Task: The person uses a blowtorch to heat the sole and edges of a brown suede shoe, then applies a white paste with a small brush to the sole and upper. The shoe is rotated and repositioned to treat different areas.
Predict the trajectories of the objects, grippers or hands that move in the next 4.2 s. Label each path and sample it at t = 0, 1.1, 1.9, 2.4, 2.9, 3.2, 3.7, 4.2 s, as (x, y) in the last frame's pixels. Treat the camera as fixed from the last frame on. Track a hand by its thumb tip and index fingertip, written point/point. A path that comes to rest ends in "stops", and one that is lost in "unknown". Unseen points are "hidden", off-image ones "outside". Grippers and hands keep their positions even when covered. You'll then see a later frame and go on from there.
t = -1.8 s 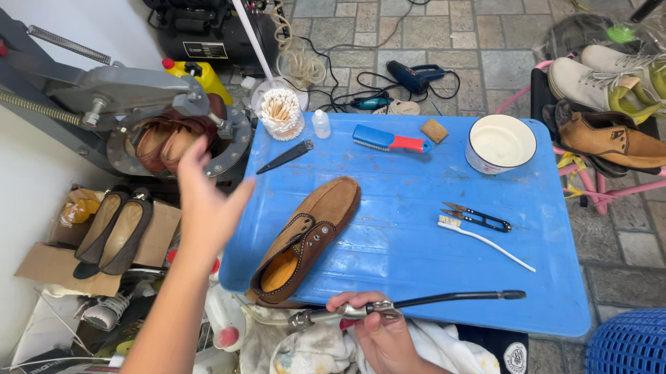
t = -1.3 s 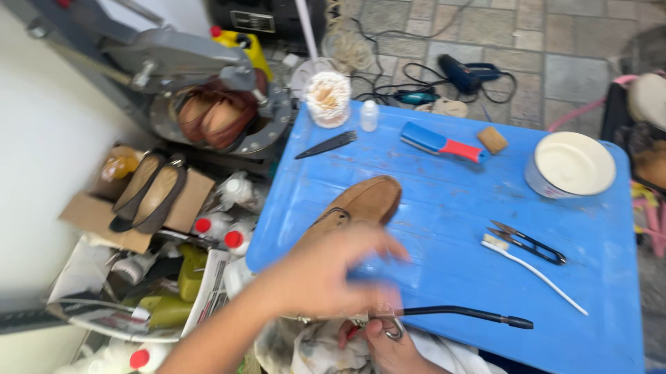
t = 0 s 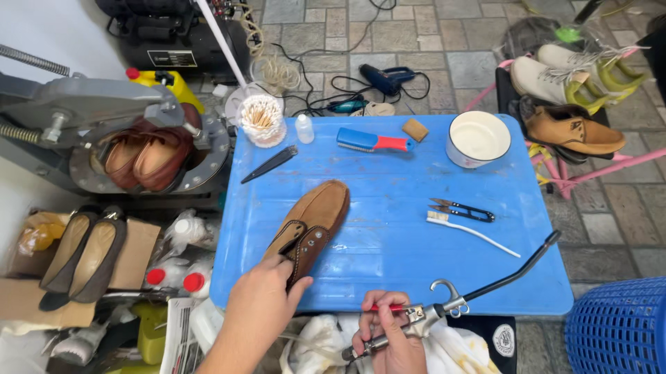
brown suede shoe: (309, 231) (301, 244) stops
metal air blow gun with long black nozzle: (437, 312) (365, 307) (393, 306) (389, 317) (395, 314) (396, 315) (393, 319) (391, 325)
round tub of cotton swabs: (262, 121) (219, 105) hidden hidden hidden hidden hidden hidden
small clear plastic bottle: (305, 129) (305, 129) (305, 129) (305, 129) (423, 162) (497, 188) (482, 195) (482, 195)
flat black pointed blade tool: (272, 163) (272, 163) (272, 163) (272, 163) (272, 163) (272, 163) (272, 163) (322, 152)
left hand: (309, 281)/(289, 275) (247, 118)/(170, 84) unknown
right hand: (388, 307)/(382, 305) (374, 301)/(351, 294) (360, 299)/(344, 294) (356, 310)/(339, 306) (358, 309)/(343, 308) (360, 311)/(343, 309) (357, 311)/(341, 309) (352, 314)/(337, 310)

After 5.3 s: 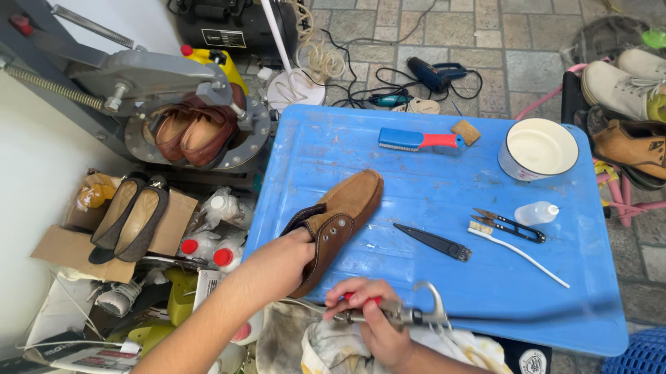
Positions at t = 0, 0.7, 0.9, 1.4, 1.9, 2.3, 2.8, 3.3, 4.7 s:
brown suede shoe: (335, 226) (230, 159) (310, 131) (354, 133) stops
metal air blow gun with long black nozzle: (411, 317) (471, 237) (433, 252) (407, 300) (411, 291) (405, 294) (404, 293) (404, 285) (402, 283)
left hand: (302, 268)/(320, 254) (221, 187)/(224, 153) (304, 193)/(306, 153) (329, 143)/(347, 128) (331, 132)/(348, 128) stops
right hand: (371, 299)/(358, 298) (413, 257)/(394, 276) (400, 274)/(394, 280) (391, 316)/(397, 334) (394, 305)/(401, 339) (388, 309)/(397, 336) (387, 309)/(397, 337) (390, 303)/(403, 337) (383, 311)/(393, 317)

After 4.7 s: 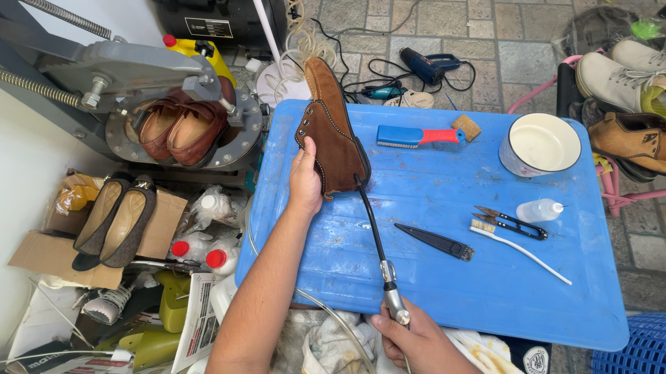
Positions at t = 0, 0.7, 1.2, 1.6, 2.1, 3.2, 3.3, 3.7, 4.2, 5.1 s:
metal air blow gun with long black nozzle: (390, 288) (388, 284) (384, 271) (385, 265) (383, 263) (381, 292) (383, 291) (385, 291) (383, 290) (366, 295)
right hand: (374, 319)/(383, 324) (373, 316)/(383, 322) (371, 302)/(379, 311) (372, 294)/(379, 303) (369, 293)/(375, 301) (363, 321)/(374, 329) (365, 319)/(375, 326) (366, 319)/(374, 324) (364, 320)/(372, 326) (351, 327)/(363, 333)

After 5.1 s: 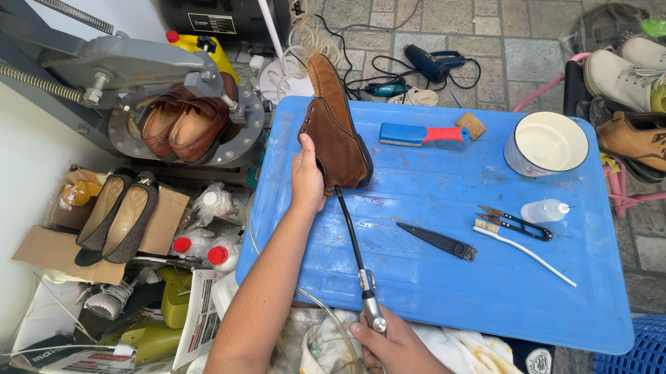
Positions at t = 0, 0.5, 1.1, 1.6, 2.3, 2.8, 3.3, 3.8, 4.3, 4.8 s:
metal air blow gun with long black nozzle: (368, 295) (369, 297) (381, 288) (385, 280) (382, 270) (374, 284) (388, 245) (386, 220) (380, 198) (385, 192)
left hand: (302, 137)/(328, 136) (306, 136)/(330, 133) (308, 136)/(332, 139) (313, 140)/(336, 145) (308, 138)/(331, 151) (306, 137)/(323, 158) (319, 138)/(328, 159) (319, 140)/(328, 154) (322, 141)/(337, 149) (327, 144)/(336, 163)
right hand: (353, 327)/(365, 332) (354, 326)/(364, 333) (363, 319)/(373, 325) (369, 309)/(376, 317) (367, 300)/(374, 312) (360, 315)/(370, 322) (376, 276)/(381, 285) (376, 246)/(389, 261) (370, 222)/(391, 243) (373, 217)/(392, 236)

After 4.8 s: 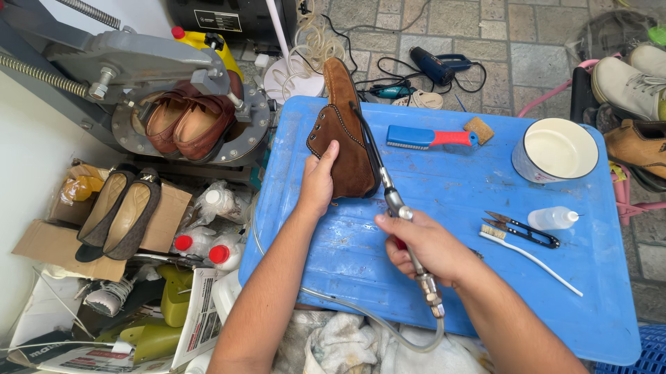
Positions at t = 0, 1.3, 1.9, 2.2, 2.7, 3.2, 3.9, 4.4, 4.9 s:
brown suede shoe: (342, 135) (343, 135) (343, 134) (342, 134) (342, 133) (343, 132) (344, 149) (337, 138) (339, 134)
metal air blow gun with long black nozzle: (391, 193) (383, 243) (373, 249) (384, 256) (389, 275) (395, 271) (455, 265) (400, 294) (395, 292)
left hand: (332, 143)/(341, 163) (282, 142)/(338, 129) (281, 143)/(339, 130) (278, 144)/(338, 128) (279, 144)/(336, 124) (350, 154)/(347, 142) (342, 179)/(338, 169) (331, 142)/(337, 145) (321, 140)/(324, 169)
right hand: (379, 218)/(398, 238) (372, 273)/(380, 284) (363, 278)/(371, 290) (371, 286)/(380, 297) (374, 303)/(376, 312) (383, 312)/(376, 307) (427, 290)/(429, 263) (380, 314)/(383, 309) (377, 312)/(382, 313)

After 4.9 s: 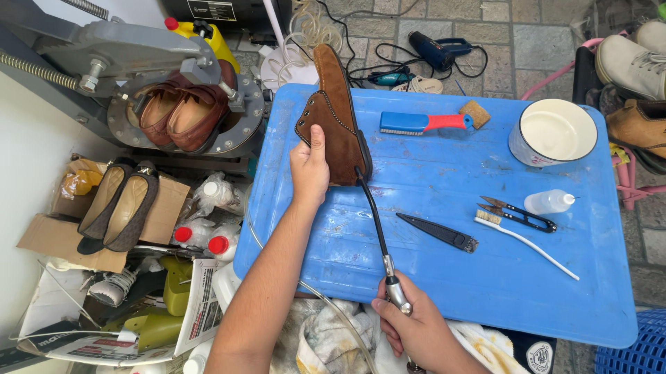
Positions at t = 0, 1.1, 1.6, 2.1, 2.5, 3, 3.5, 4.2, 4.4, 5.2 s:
metal air blow gun with long black nozzle: (392, 280) (379, 288) (380, 290) (391, 285) (389, 289) (383, 293) (385, 278) (388, 269) (393, 262) (392, 253)
left hand: (316, 129)/(320, 159) (311, 130)/(322, 157) (315, 129)/(326, 152) (327, 132)/(334, 134) (343, 140)/(342, 137) (348, 144)/(347, 140) (326, 132)/(326, 166) (326, 132)/(326, 166) (326, 132)/(324, 166) (331, 136)/(338, 135)
right hand: (374, 300)/(379, 302) (362, 309)/(368, 311) (363, 310)/(368, 311) (372, 304)/(379, 307) (369, 309)/(375, 310) (364, 311)/(370, 311) (367, 298)/(374, 303) (371, 288)/(377, 292) (375, 283)/(380, 287) (374, 272)/(380, 277)

